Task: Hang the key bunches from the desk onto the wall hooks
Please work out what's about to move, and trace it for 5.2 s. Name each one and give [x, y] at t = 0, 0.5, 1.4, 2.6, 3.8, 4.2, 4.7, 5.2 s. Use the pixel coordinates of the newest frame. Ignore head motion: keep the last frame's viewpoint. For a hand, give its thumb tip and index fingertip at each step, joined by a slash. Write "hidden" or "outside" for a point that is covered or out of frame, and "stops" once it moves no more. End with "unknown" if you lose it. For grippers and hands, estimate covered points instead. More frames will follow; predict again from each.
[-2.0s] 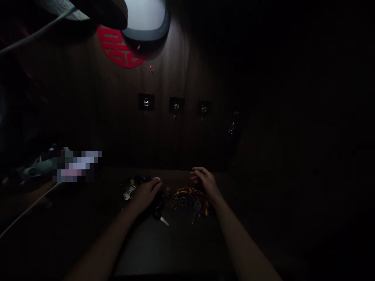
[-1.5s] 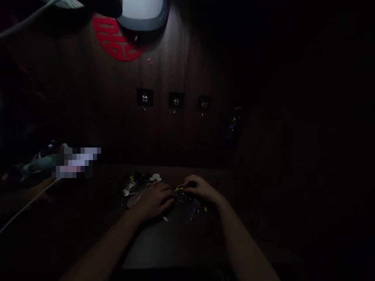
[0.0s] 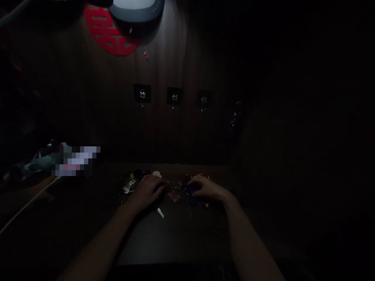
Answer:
key bunch with reddish-brown tag: [174, 194] [174, 194] [174, 194] [174, 194] [176, 187] [175, 185] [174, 187] [169, 190]
keys with orange braided cord: [198, 192] [198, 192] [201, 184] stops
key bunch with dark blue tag: [191, 192] [189, 193] [183, 209] stops
left hand: [164, 187]/[168, 185] [162, 184]/[166, 183] [144, 174]/[149, 173] [134, 179]/[137, 172] [165, 184]/[169, 180] [168, 181]/[172, 184] [167, 189]/[172, 189] [167, 199]/[166, 204]
right hand: [194, 195]/[186, 187] [189, 188]/[190, 189] [184, 200]/[184, 200] [185, 177]/[186, 180] [177, 176]/[178, 177] [173, 175]/[175, 174] [173, 176]/[175, 178] [171, 193]/[171, 188]

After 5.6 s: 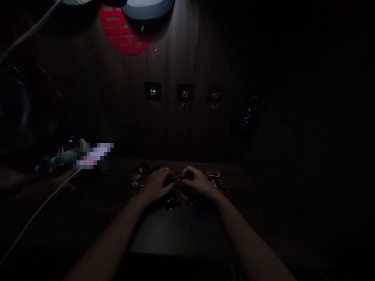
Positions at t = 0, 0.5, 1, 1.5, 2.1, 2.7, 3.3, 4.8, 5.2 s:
key bunch with reddish-brown tag: [179, 183] [182, 179] [174, 180] [168, 178] [172, 177] [216, 159] [247, 135] [241, 134] hidden
left hand: [174, 184]/[176, 179] [178, 181]/[181, 178] [171, 167]/[175, 170] [170, 168]/[174, 170] [171, 169]/[177, 176] [161, 162]/[162, 166] [158, 166]/[160, 170] stops
right hand: [183, 181]/[183, 178] [185, 173]/[188, 169] [185, 169]/[185, 167] [174, 182]/[166, 178] [176, 176]/[172, 174] [218, 150]/[220, 151] [253, 120]/[256, 120] [234, 150]/[232, 150] [205, 160]/[204, 160]

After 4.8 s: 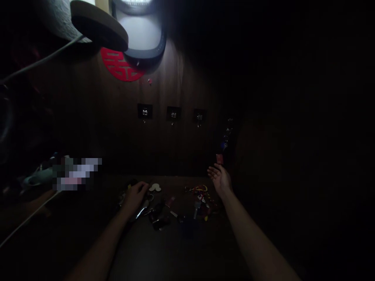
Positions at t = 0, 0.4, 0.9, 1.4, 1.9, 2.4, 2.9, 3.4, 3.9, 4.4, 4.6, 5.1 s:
key bunch with bright red tag: [170, 202] [170, 202] [170, 202] [175, 201] [176, 198] [176, 194] [171, 192] [167, 188] [167, 191] [199, 172] [217, 166] [232, 145]
left hand: [149, 184]/[150, 189] [148, 184]/[150, 189] [149, 187]/[150, 189] [145, 187]/[147, 189] [150, 187]/[152, 187] [155, 191]/[159, 188] [167, 194]/[171, 195] [163, 187]/[164, 189] [163, 195]/[166, 192] [157, 188]/[158, 187] [156, 188]/[157, 186] [156, 190]/[158, 190]
right hand: [217, 165]/[215, 165] [192, 175]/[192, 175] [172, 196]/[166, 194] [176, 198]/[173, 198] [178, 191]/[177, 193] [178, 183]/[177, 185] [173, 184]/[172, 182] [172, 185]/[170, 183] [169, 189]/[168, 190] [203, 167]/[203, 169] [220, 157]/[220, 159] [237, 132]/[239, 133]

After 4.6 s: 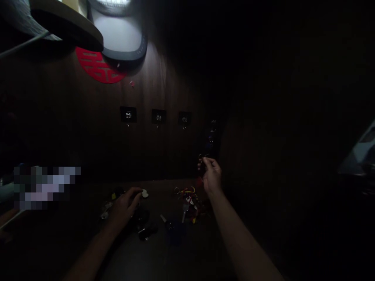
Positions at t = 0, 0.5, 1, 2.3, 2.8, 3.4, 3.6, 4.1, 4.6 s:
key bunch with bright red tag: [202, 167] [216, 146] [210, 147] stops
key bunch with black fob: [148, 232] [148, 232] [148, 232] [148, 232] [148, 232] [148, 232] [148, 232] [150, 213] [156, 200]
silver fob keychain with white charm: [128, 217] [128, 217] [128, 217] [128, 217] [128, 217] [119, 229] [116, 233] stops
left hand: [141, 194]/[143, 192] [141, 197]/[144, 196] [142, 197]/[145, 196] [134, 193]/[136, 191] [129, 197]/[132, 195] [131, 207]/[134, 206] [135, 202]/[136, 203] [141, 201]/[145, 198] [152, 203]/[154, 199]
right hand: [204, 158]/[205, 160] [219, 133]/[221, 134] [213, 135]/[214, 138] [196, 182]/[196, 176] [175, 200]/[166, 198] [167, 208]/[162, 210] [159, 216]/[155, 216] [153, 212]/[152, 212] [156, 200]/[157, 200]

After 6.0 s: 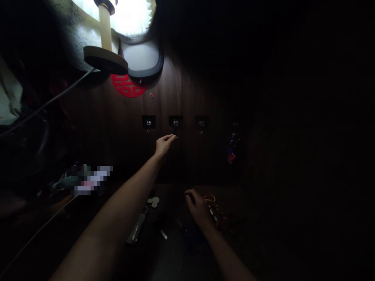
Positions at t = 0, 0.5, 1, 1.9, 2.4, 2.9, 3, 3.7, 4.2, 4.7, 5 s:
keys with orange braided cord: [213, 208] [213, 208] [213, 208] [213, 208] [197, 213] [194, 219] [194, 219] [189, 217] [177, 206] [178, 212] [177, 209]
left hand: [177, 136]/[175, 136] [175, 149]/[173, 149] [162, 178]/[161, 175] [162, 209]/[168, 206] [163, 208]/[168, 207] [165, 206]/[172, 201] [168, 207]/[175, 203] [170, 208]/[177, 201] [170, 197]/[173, 197] [160, 186]/[161, 184] [164, 190]/[167, 185]
right hand: [188, 196]/[184, 195] [187, 197]/[183, 195] [186, 197]/[182, 196] [213, 194]/[211, 190] [199, 197]/[197, 197] [199, 199]/[196, 200] [200, 198]/[196, 197] [190, 199]/[187, 199] [183, 198]/[180, 197] [188, 205]/[183, 202] [202, 189]/[201, 189]

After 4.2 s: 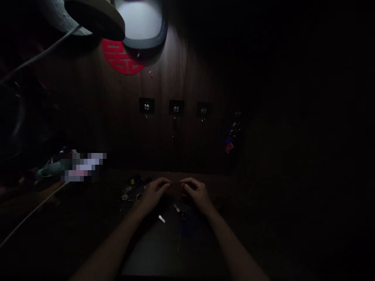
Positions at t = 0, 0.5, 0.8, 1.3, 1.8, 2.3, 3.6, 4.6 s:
small dark key bunch: hidden hidden hidden hidden [172, 193] [170, 167] [175, 124] [175, 128]
left hand: [170, 184]/[172, 184] [159, 173]/[159, 171] [163, 177]/[165, 172] [170, 187]/[174, 186] [170, 194]/[179, 189] [168, 164]/[171, 158] [177, 123]/[177, 118] [165, 177]/[169, 174]
right hand: [183, 185]/[180, 184] [186, 191]/[181, 189] [201, 177]/[199, 177] [199, 181]/[194, 181] [193, 184]/[186, 184] [189, 183]/[185, 182] [189, 183]/[185, 188] [188, 184]/[185, 188]

